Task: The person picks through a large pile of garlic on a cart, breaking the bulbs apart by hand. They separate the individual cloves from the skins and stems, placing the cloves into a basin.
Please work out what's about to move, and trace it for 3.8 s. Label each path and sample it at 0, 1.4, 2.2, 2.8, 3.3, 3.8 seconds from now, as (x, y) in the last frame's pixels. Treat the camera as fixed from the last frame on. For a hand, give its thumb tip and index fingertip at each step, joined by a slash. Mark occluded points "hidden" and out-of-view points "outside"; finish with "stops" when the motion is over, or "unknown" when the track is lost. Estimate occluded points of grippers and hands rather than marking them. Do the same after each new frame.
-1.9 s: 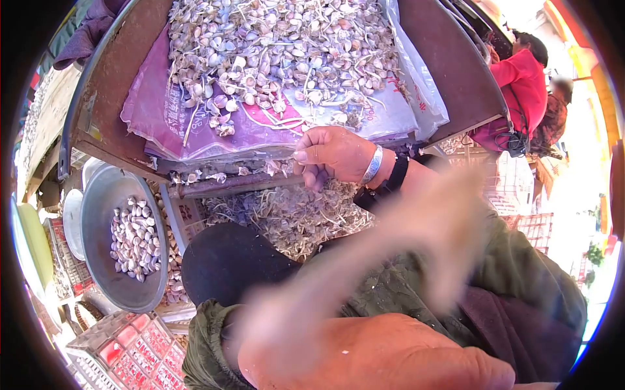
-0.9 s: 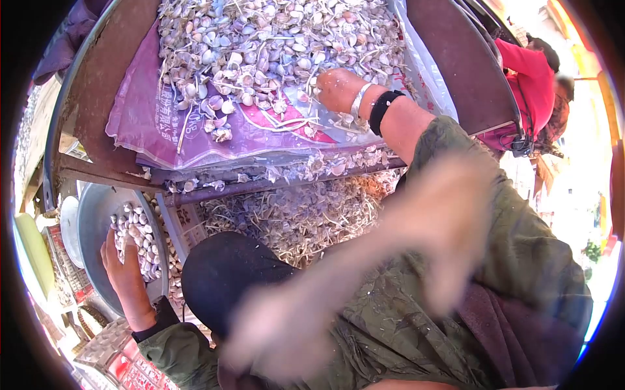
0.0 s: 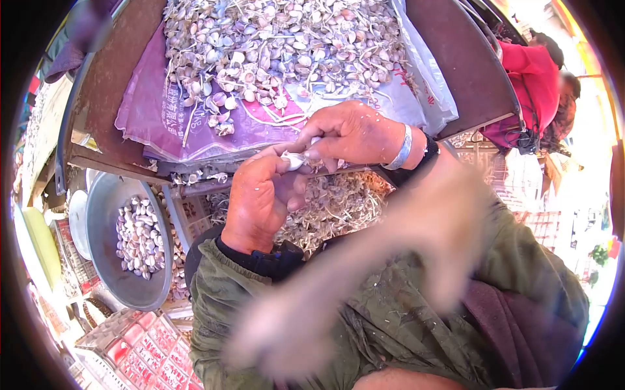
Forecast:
small cluster of garlic cloves: (292, 161) hidden (270, 156) (315, 225) hidden hidden
left hand: (283, 155)/(301, 145) outside (268, 134)/(280, 135) (318, 181)/(359, 193) outside outside
right hand: (314, 145)/(304, 138) (303, 90)/(305, 83) (293, 126)/(291, 122) (314, 131)/(312, 130) (312, 155)/(312, 156) (311, 173)/(313, 173)

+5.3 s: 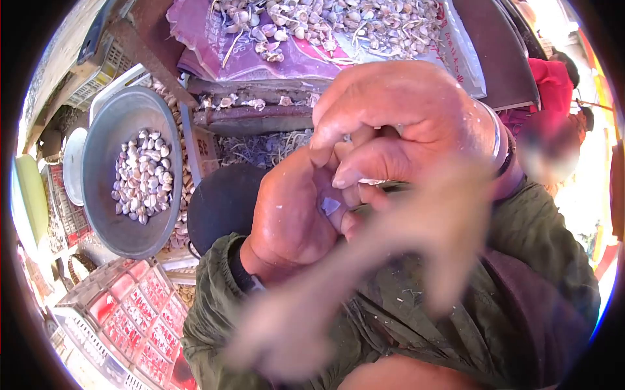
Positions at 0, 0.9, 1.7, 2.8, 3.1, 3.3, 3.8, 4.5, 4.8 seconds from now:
small cluster of garlic cloves: (330, 206) (237, 184) hidden hidden hidden hidden hidden hidden hidden
left hand: (327, 142)/(372, 156) (193, 146)/(237, 142) (259, 26)/(289, 20) (345, 74)/(348, 79) (345, 72)/(349, 74) (341, 70)/(343, 67) (314, 68)/(329, 78) (317, 69)/(322, 68) (314, 66)/(322, 67)
right hand: (354, 180)/(348, 161) (333, 185)/(324, 174) (337, 22)/(332, 20) (341, 67)/(332, 53) (350, 55)/(342, 47) (359, 47)/(354, 43) (302, 34)/(305, 34) (339, 42)/(334, 39) (316, 38)/(312, 35)

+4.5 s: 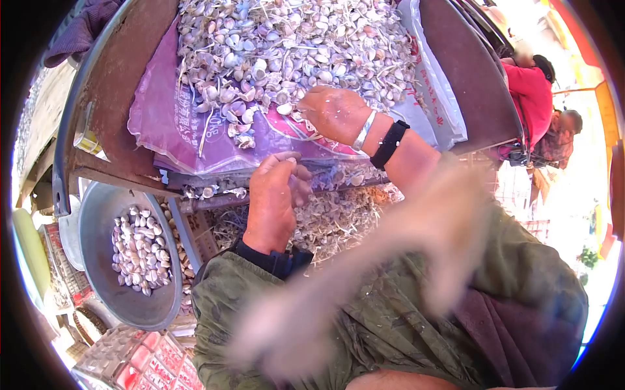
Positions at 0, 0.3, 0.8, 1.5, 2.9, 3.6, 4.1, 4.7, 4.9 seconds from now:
handful of purple garlic cloves: hidden hidden hidden (273, 170) hidden (291, 169) (262, 167) (264, 172) (272, 172)
left hand: (291, 161)/(296, 155) (288, 158)/(296, 155) (287, 149)/(299, 155) (267, 151)/(280, 156) (299, 149)/(305, 163) (285, 138)/(299, 146) (255, 149)/(262, 142) (248, 148)/(261, 142) (263, 144)/(279, 145)
right hand: (312, 115)/(306, 112) (288, 111)/(284, 106) (302, 154)/(285, 138) (297, 87)/(300, 81) (320, 172)/(323, 164) (311, 147)/(315, 161) (322, 156)/(330, 147) (258, 111)/(261, 109) (280, 145)/(279, 143)

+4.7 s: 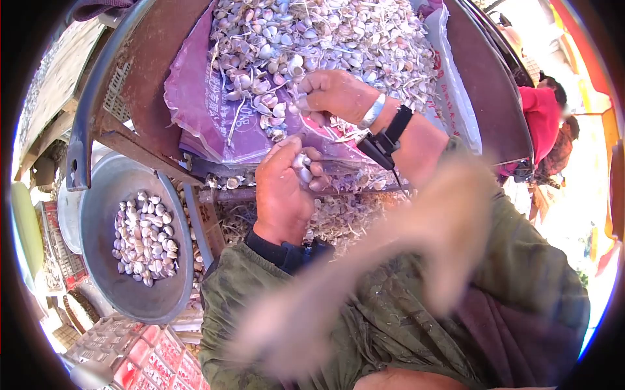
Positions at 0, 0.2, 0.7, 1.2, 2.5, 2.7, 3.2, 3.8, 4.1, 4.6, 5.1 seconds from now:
handful of purple garlic cloves: (303, 168) (311, 168) (227, 221) (150, 227) hidden hidden hidden hidden hidden hidden hidden
garlic bulb piece with loose skin: hidden hidden hidden hidden hidden hidden (285, 110) (302, 143) (280, 138) (278, 144) (286, 146)
pinkish garlic clove: hidden hidden hidden hidden hidden hidden hidden hidden (401, 363) (387, 229) (366, 136)
left hand: (290, 141)/(302, 138) (305, 139)/(320, 142) (214, 189)/(225, 189) (118, 253)/(133, 218) (291, 163)/(298, 154) (290, 167)/(297, 155) (289, 163)/(297, 154) (292, 149)/(300, 140) (267, 139)/(284, 135) (261, 139)/(282, 141) (270, 147)/(287, 148)
right hand: (299, 105)/(300, 104) (324, 142)/(321, 140) (355, 142)/(355, 138) (293, 111)/(284, 106) (268, 103)/(258, 100) (267, 110)/(258, 107) (291, 103)/(283, 102) (315, 139)/(302, 137) (429, 369)/(401, 374) outside (377, 116)/(351, 132)

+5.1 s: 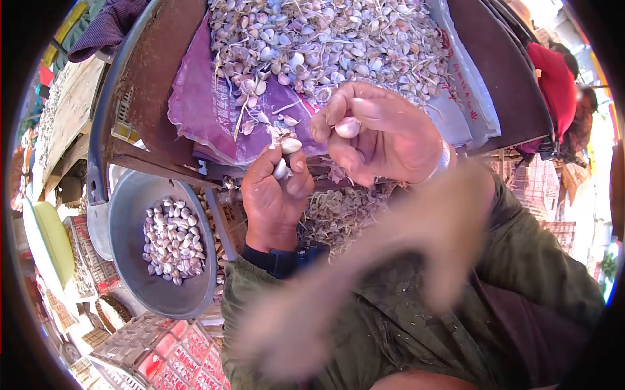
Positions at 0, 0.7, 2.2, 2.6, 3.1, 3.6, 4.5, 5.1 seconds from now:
garlic bulb piece with loose skin: (288, 144) (330, 165) hidden hidden hidden hidden hidden hidden
handful of garlic cloves: hidden hidden (303, 281) (306, 208) (315, 187) (297, 179) (306, 188) (305, 183)
left hand: (273, 147)/(289, 146) (293, 151)/(305, 154) (247, 256)/(290, 231) (280, 164)/(309, 173) (302, 151)/(322, 160) (281, 147)/(301, 155) (294, 156)/(312, 161) (300, 155)/(314, 159)
right hand: (354, 106)/(332, 125) (335, 164)/(326, 162) (314, 288)/(306, 274) (385, 99)/(380, 96) (383, 88)/(375, 80) (273, 93)/(266, 89) (313, 90)/(302, 88) (293, 77)/(289, 73)

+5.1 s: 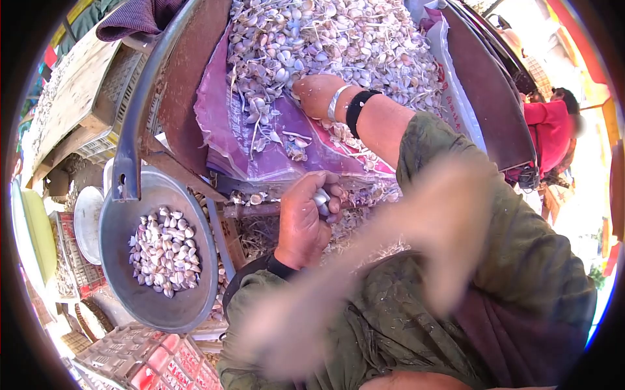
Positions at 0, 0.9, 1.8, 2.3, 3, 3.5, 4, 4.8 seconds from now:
handful of garlic cloves: (321, 202) (320, 196) (329, 192) (328, 190) (332, 193) (309, 208) (229, 360) hidden
left hand: (319, 175)/(331, 180) (307, 164)/(331, 163) (328, 171)/(328, 169) (330, 172)/(329, 166) (332, 174)/(334, 168) (306, 190)/(308, 181) (213, 348)/(218, 345) (208, 347)/(211, 344)
right hand: (306, 101)/(301, 96) (331, 146)/(326, 140) (353, 126)/(347, 122) (366, 111)/(360, 104) (382, 157)/(373, 141) (399, 110)/(396, 100) (410, 116)/(407, 109) (398, 155)/(391, 145)

